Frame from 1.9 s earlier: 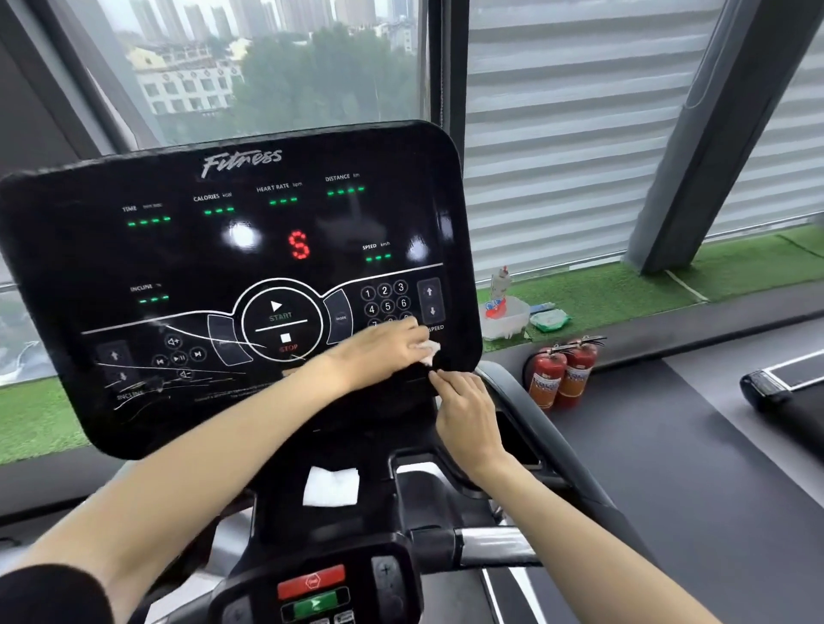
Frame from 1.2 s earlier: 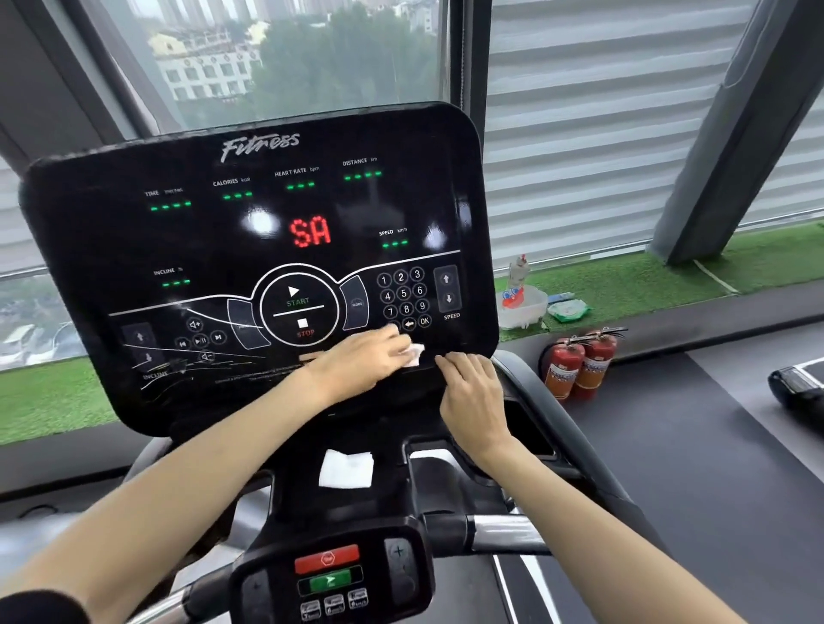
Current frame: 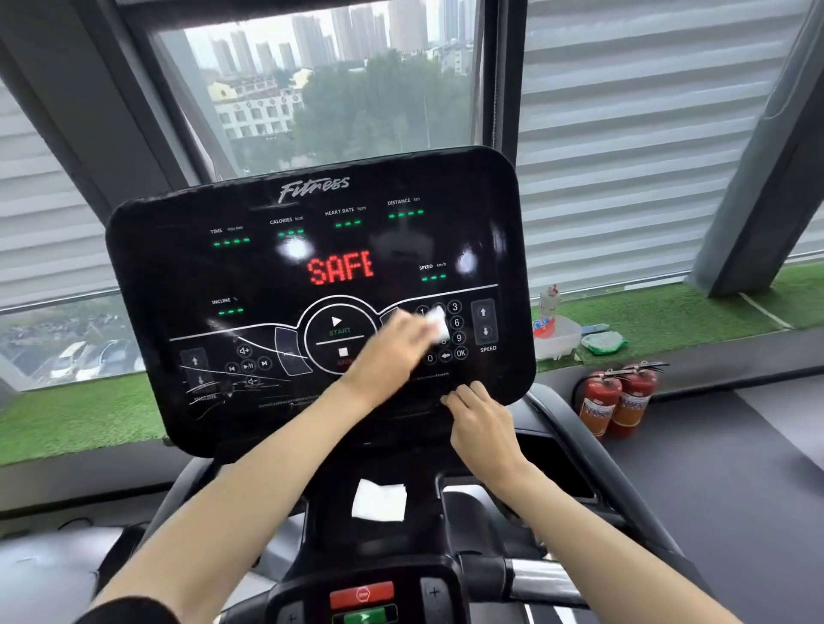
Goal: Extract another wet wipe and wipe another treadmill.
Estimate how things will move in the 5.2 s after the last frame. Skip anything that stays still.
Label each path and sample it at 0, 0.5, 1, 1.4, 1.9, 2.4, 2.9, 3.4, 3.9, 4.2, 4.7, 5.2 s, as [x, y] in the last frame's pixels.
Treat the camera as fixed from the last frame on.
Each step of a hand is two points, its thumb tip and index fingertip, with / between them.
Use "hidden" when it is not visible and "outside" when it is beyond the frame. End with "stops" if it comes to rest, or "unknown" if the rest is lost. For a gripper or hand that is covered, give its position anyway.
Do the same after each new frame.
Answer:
white wet wipe: [435, 324] [469, 359] [506, 339] [478, 382] [330, 411] [226, 422] [205, 362] [241, 420] [197, 359] [209, 351] [201, 313] [243, 316]
left hand: [414, 341]/[436, 323] [440, 354]/[471, 345] [475, 344]/[507, 331] [460, 386]/[479, 377] [303, 418]/[332, 402] [188, 430]/[223, 417] [179, 388]/[201, 371] [206, 420]/[234, 412] [172, 387]/[197, 368] [181, 373]/[206, 355] [182, 344]/[197, 321] [225, 343]/[240, 321]
right hand: [469, 411]/[448, 408] [484, 421]/[463, 400] [490, 428]/[467, 414] [489, 422]/[470, 417] [356, 434]/[351, 411] [279, 448]/[275, 431] [297, 465]/[278, 446] [291, 474]/[277, 431] [292, 479]/[278, 438] [293, 481]/[279, 441] [290, 463]/[277, 434] [330, 442]/[311, 427]

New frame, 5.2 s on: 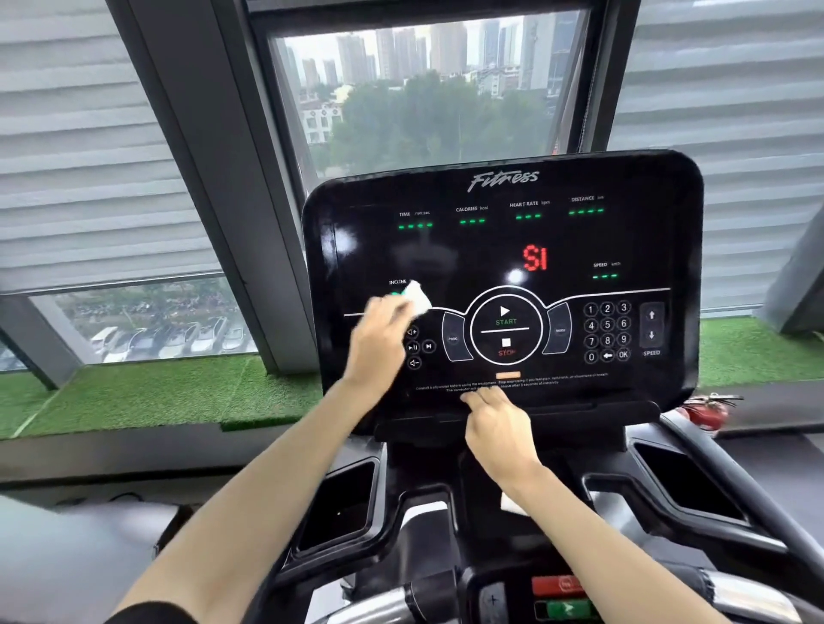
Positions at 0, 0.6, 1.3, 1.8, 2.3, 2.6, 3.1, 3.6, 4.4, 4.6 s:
white wet wipe: [415, 299] [482, 378] [353, 340] [379, 395] [401, 390] [473, 328] [505, 283] [398, 298] [501, 352] [429, 258]
left hand: [393, 323]/[413, 303] [449, 384]/[471, 378] [333, 373]/[349, 352] [350, 400]/[373, 390] [374, 407]/[401, 389] [450, 342]/[468, 333] [492, 318]/[506, 286] [391, 341]/[401, 309] [482, 359]/[496, 352] [427, 301]/[436, 263]
right hand: [484, 431]/[467, 414] [491, 422]/[477, 430] [495, 426]/[479, 433] [497, 427]/[479, 433] [524, 415]/[501, 417] [555, 405]/[528, 387] [589, 409]/[560, 382] [583, 419]/[557, 406] [584, 420]/[564, 424] [585, 418]/[561, 423]

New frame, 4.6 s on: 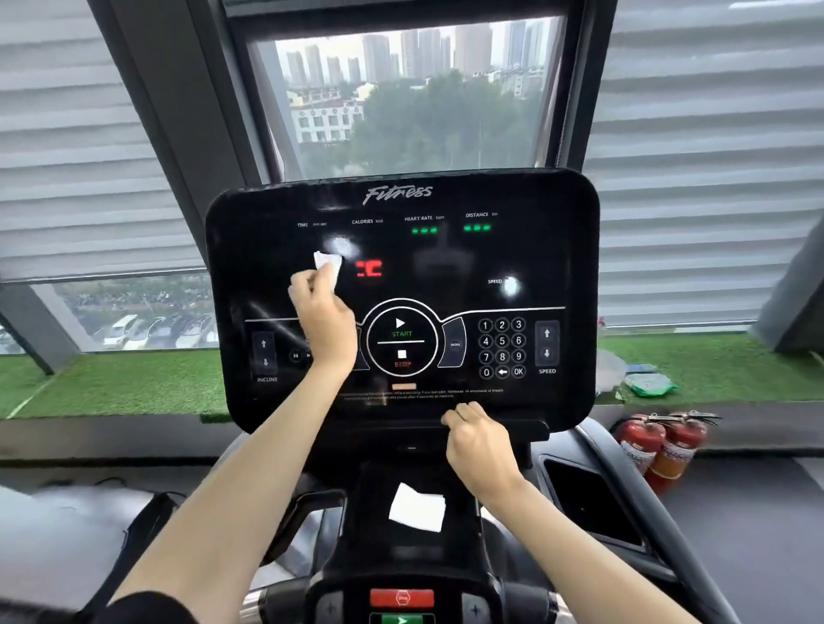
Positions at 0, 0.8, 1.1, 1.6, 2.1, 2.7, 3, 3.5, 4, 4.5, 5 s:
white wet wipe: [327, 268] [424, 410] [342, 412] [297, 412] [248, 413] [300, 391] [304, 380] [302, 384] [290, 412] [284, 413] [226, 366]
left hand: [324, 310]/[335, 273] [398, 400]/[417, 413] [317, 406]/[332, 416] [204, 436]/[221, 432] [229, 426]/[247, 390] [275, 388]/[263, 379] [309, 381]/[314, 390] [285, 411]/[288, 408] [282, 408]/[282, 386] [271, 401]/[253, 369] [210, 384]/[218, 376]
right hand: [469, 433]/[450, 437] [460, 429]/[444, 431] [411, 426]/[396, 427] [347, 430]/[332, 434] [275, 422]/[278, 391] [330, 391]/[320, 392] [314, 405]/[313, 414] [335, 377]/[332, 375] [314, 380]/[311, 377] [288, 414]/[288, 405] [304, 427]/[305, 415]

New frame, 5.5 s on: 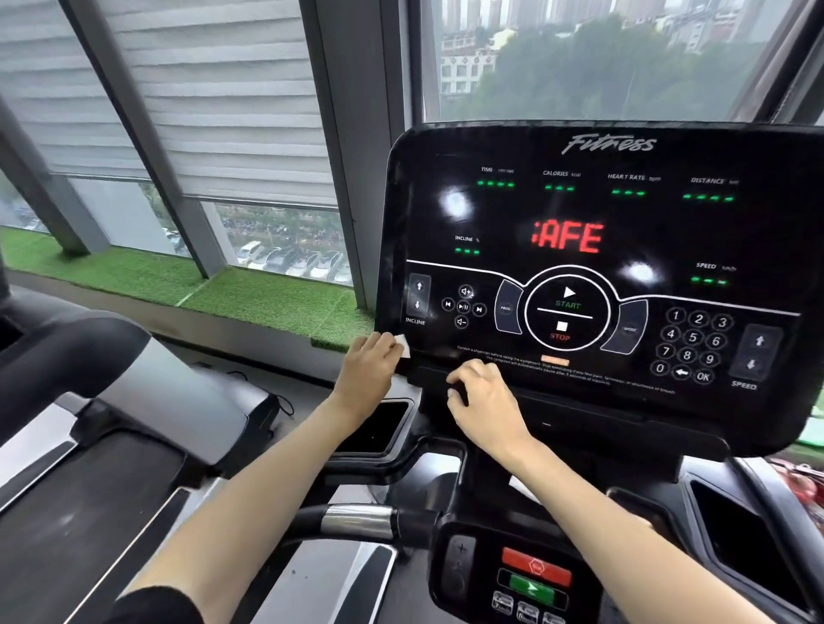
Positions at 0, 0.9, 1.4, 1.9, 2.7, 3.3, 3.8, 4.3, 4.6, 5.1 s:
white wet wipe: [400, 346] [437, 356] [500, 367] [632, 393] [624, 285] [654, 227] [760, 381] [719, 313] [783, 413] [703, 388]
left hand: [381, 378]/[392, 362] [426, 356]/[440, 361] [476, 372]/[494, 377] [584, 405]/[612, 407] [628, 285]/[635, 287] [643, 247]/[661, 229] [730, 397]/[766, 394] [714, 315]/[723, 316] [735, 415]/[773, 415] [670, 415]/[673, 425]
right hand: [452, 385]/[449, 376] [495, 389]/[486, 379] [585, 400]/[571, 389] [699, 442]/[679, 432] [689, 431]/[671, 416] [698, 436]/[695, 391] [749, 462]/[733, 445] [759, 474]/[732, 452] [780, 490]/[751, 470] [740, 475]/[720, 454]

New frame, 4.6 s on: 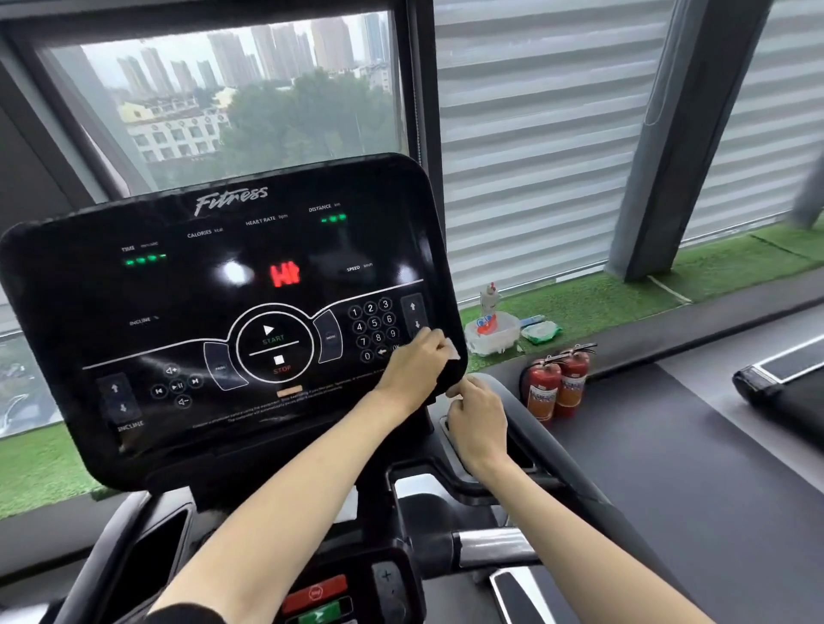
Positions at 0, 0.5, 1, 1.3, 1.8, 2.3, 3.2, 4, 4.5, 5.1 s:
white wet wipe: [448, 349] [396, 358] [265, 431] [145, 462] [52, 486] [146, 462] [32, 489] [23, 566] [18, 615] outside
left hand: [426, 365]/[444, 353] [388, 388]/[394, 395] [243, 456]/[256, 449] [121, 495]/[143, 479] [37, 527]/[64, 508] [162, 471]/[170, 465] [1, 529]/[41, 503] [98, 520]/[115, 512] [25, 613]/[36, 581] outside
right hand: [464, 403]/[449, 398] [438, 407]/[427, 398] [311, 446]/[297, 441] [225, 485]/[207, 481] [189, 501]/[174, 496] [188, 492]/[186, 499] [184, 512]/[171, 516] [159, 513]/[173, 521] [153, 515]/[153, 518] outside

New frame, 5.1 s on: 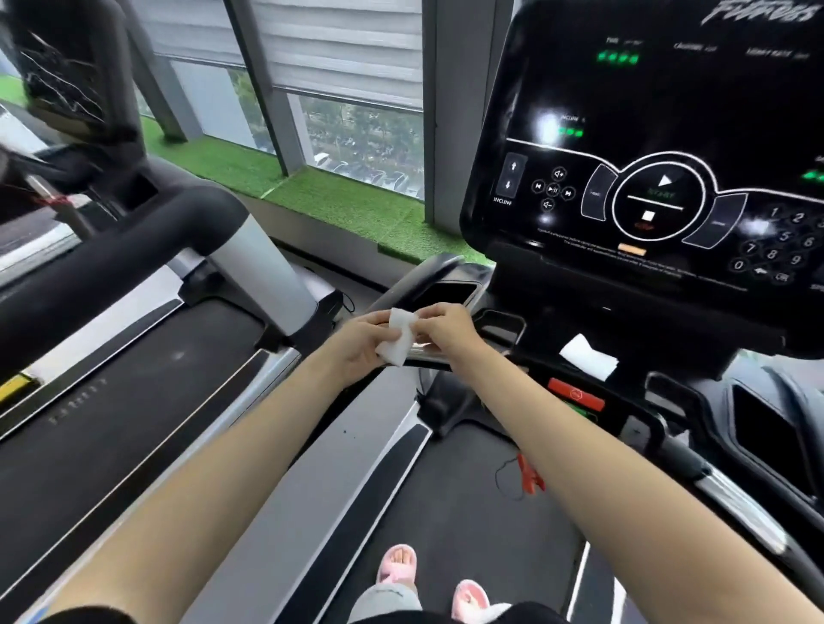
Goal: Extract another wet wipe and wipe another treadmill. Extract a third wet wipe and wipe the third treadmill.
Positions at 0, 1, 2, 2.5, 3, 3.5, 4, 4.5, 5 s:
white wet wipe: [398, 336] [592, 328] [587, 362] hidden hidden hidden hidden hidden hidden
left hand: [400, 338]/[413, 321] [563, 328]/[577, 310] [724, 517]/[753, 526] outside unknown
right hand: [412, 331]/[411, 322] [613, 344]/[610, 349] outside/[761, 623] outside unknown

